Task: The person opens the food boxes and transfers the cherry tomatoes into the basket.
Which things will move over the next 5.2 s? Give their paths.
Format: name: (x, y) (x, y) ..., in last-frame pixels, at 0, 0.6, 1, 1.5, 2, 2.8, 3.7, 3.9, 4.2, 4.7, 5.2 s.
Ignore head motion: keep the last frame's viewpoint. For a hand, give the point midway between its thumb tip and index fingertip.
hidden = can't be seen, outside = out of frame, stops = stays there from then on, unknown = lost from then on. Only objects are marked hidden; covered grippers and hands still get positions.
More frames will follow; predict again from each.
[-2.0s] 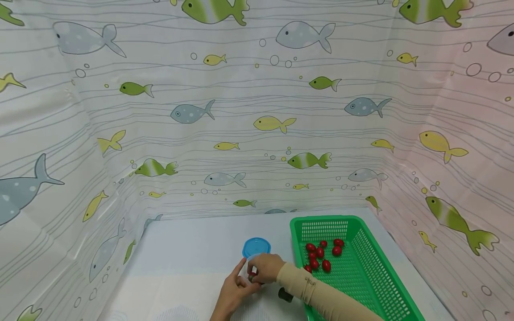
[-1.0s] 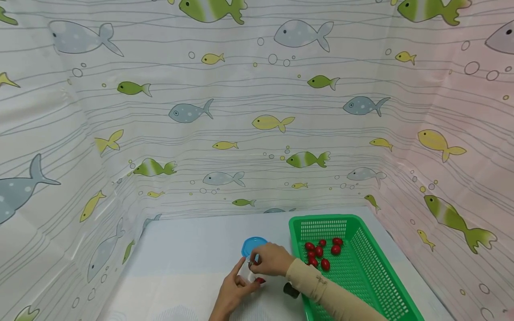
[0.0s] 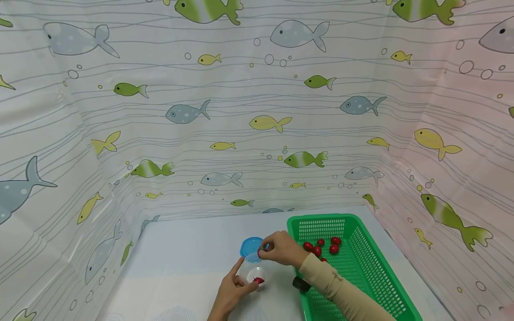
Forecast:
red cherry tomato: (260, 251) (270, 243) (279, 238) (296, 235) (313, 242) (326, 246) (326, 253) stops
right hand: (254, 256) (264, 245) (274, 240) (291, 237) (308, 243) (324, 248) (321, 249) (316, 248) (306, 245) (290, 246) (278, 248)

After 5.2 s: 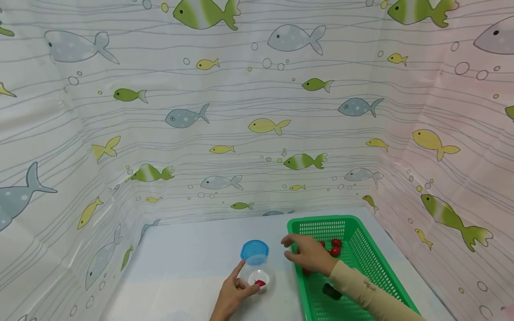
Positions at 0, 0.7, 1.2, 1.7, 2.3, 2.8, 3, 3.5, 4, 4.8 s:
red cherry tomato: (259, 284) (259, 284) (259, 284) (259, 284) hidden hidden hidden (257, 282) (254, 275) (267, 264)
right hand: (278, 250) (256, 253) (245, 258) (246, 274) (248, 286) (249, 288) (250, 288) (248, 283) (247, 278) (259, 266)

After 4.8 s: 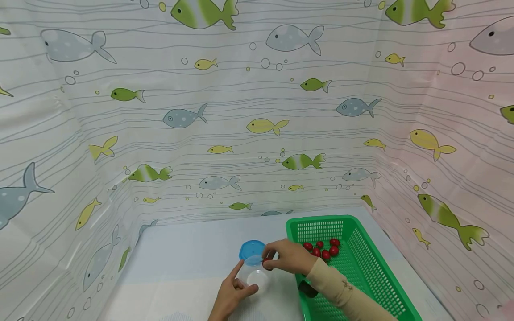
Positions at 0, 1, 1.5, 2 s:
red cherry tomato: (266, 264) (297, 256) (312, 247) (324, 251)
right hand: (258, 266) (290, 256) (306, 247) (317, 249)

